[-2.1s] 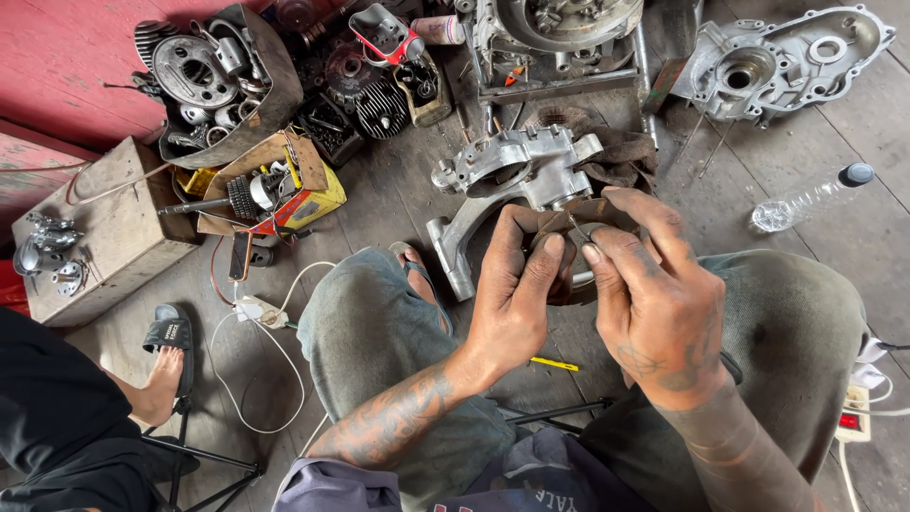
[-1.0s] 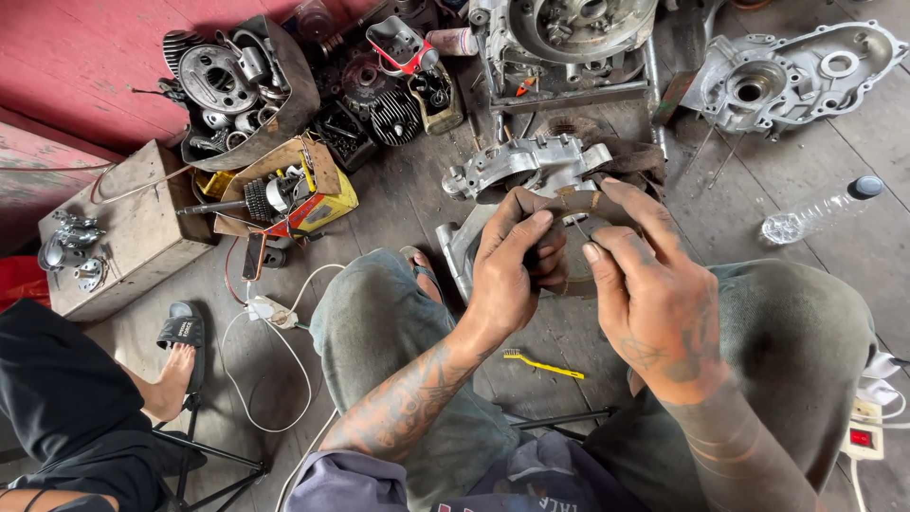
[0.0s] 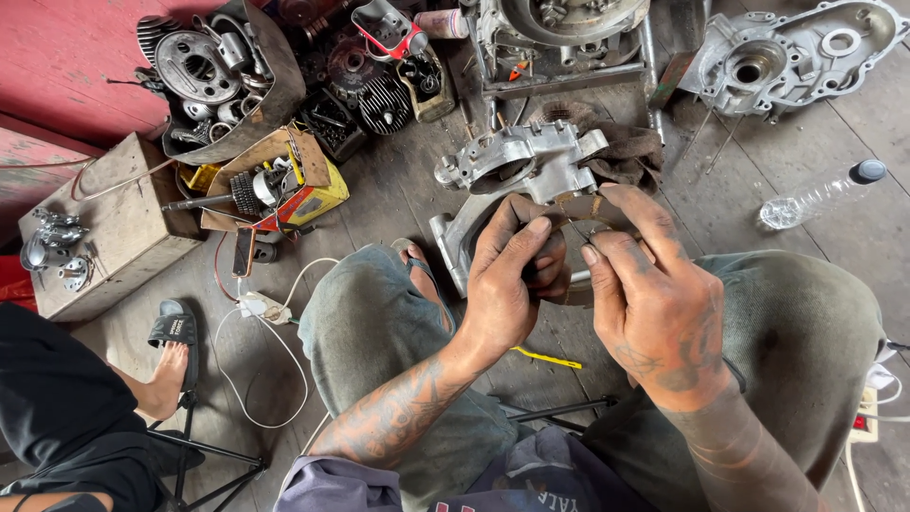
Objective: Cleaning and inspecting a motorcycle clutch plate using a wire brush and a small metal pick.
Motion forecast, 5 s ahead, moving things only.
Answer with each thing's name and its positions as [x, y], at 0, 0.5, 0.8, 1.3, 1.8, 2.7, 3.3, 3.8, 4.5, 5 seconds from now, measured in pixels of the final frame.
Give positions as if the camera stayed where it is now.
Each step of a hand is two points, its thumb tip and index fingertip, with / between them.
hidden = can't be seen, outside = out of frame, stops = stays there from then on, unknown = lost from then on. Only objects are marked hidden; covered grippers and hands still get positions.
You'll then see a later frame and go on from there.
brown ring-shaped clutch plate: [573, 247] [571, 255] [575, 255] [571, 249] [573, 256] [567, 243] [572, 253] [567, 248] [563, 207] [586, 210]
small metal pick: [580, 233] [575, 231] [581, 224] [578, 234] [576, 230] [574, 234] [591, 220] [578, 233] [598, 222] [622, 207]
left hand: [541, 221]/[536, 241] [546, 231]/[538, 251] [557, 231]/[548, 250] [542, 222]/[533, 243] [551, 236]/[544, 254] [513, 192]/[520, 232] [541, 210]/[536, 246] [528, 204]/[526, 243] [491, 183]/[499, 212] [515, 201]/[557, 170]
right hand: [598, 243]/[593, 249] [594, 242]/[587, 240] [598, 234]/[596, 233] [600, 243]/[595, 253] [599, 241]/[592, 241] [592, 243]/[588, 248] [604, 232]/[603, 231] [595, 240]/[595, 247] [613, 241]/[608, 230] [634, 222]/[636, 230]

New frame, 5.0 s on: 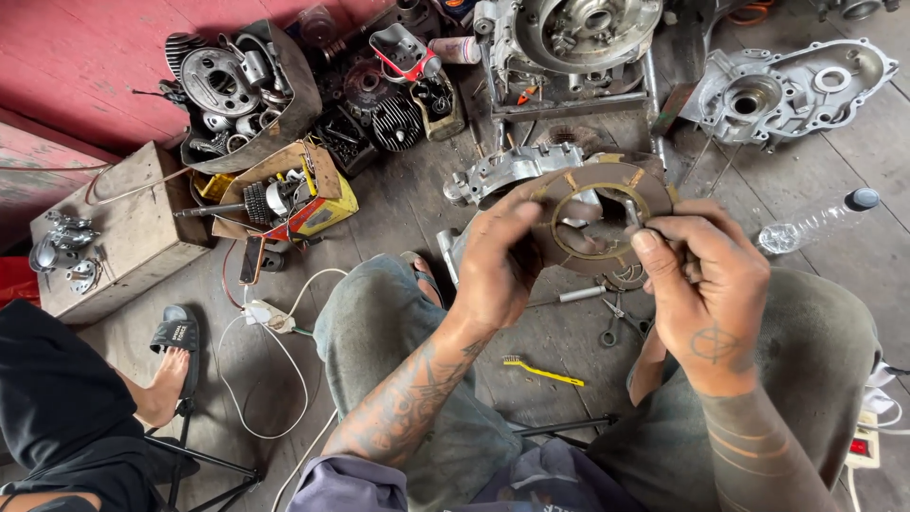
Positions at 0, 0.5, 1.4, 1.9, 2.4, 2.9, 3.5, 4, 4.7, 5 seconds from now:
brown ring-shaped clutch plate: [597, 218] [607, 234] [605, 240] [604, 248] [599, 252] [596, 243] [598, 253] [579, 238] [582, 212] [621, 222]
small metal pick: [631, 216] [613, 224] [605, 229] [601, 235] [613, 222] [595, 227] [600, 222] [601, 236] [610, 220] [651, 216]
left hand: [532, 207]/[571, 180] [571, 228]/[593, 213] [564, 231]/[584, 223] [565, 238]/[576, 242] [573, 238]/[585, 239] [555, 228]/[570, 231] [578, 243]/[587, 249] [557, 204]/[525, 239] [507, 193]/[554, 191] [553, 224]/[589, 183]
right hand: [642, 230]/[644, 238] [629, 239]/[628, 228] [622, 240]/[616, 236] [617, 246]/[612, 240] [628, 234]/[628, 230] [609, 235]/[609, 242] [616, 234]/[617, 232] [616, 249]/[613, 248] [622, 235]/[624, 240] [660, 222]/[670, 231]

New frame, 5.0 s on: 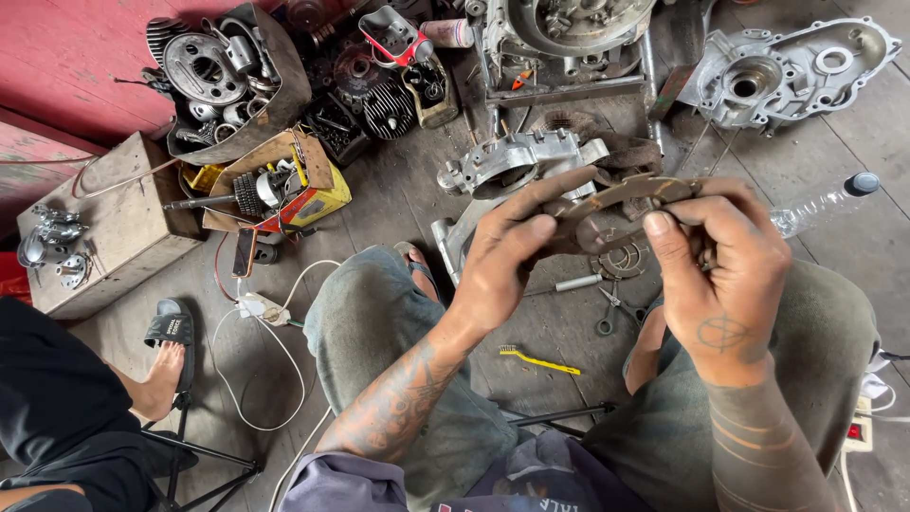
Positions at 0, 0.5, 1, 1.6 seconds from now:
brown ring-shaped clutch plate: [619, 213] [597, 226] [608, 234] [597, 240]
small metal pick: [650, 206] [618, 220] [606, 220] [596, 221]
left hand: [548, 217]/[585, 173] [556, 210]/[580, 180] [564, 221]/[580, 211] [560, 230]/[569, 226]
right hand: [659, 212]/[669, 222] [636, 231]/[635, 232] [621, 232]/[620, 230] [616, 233]/[609, 232]

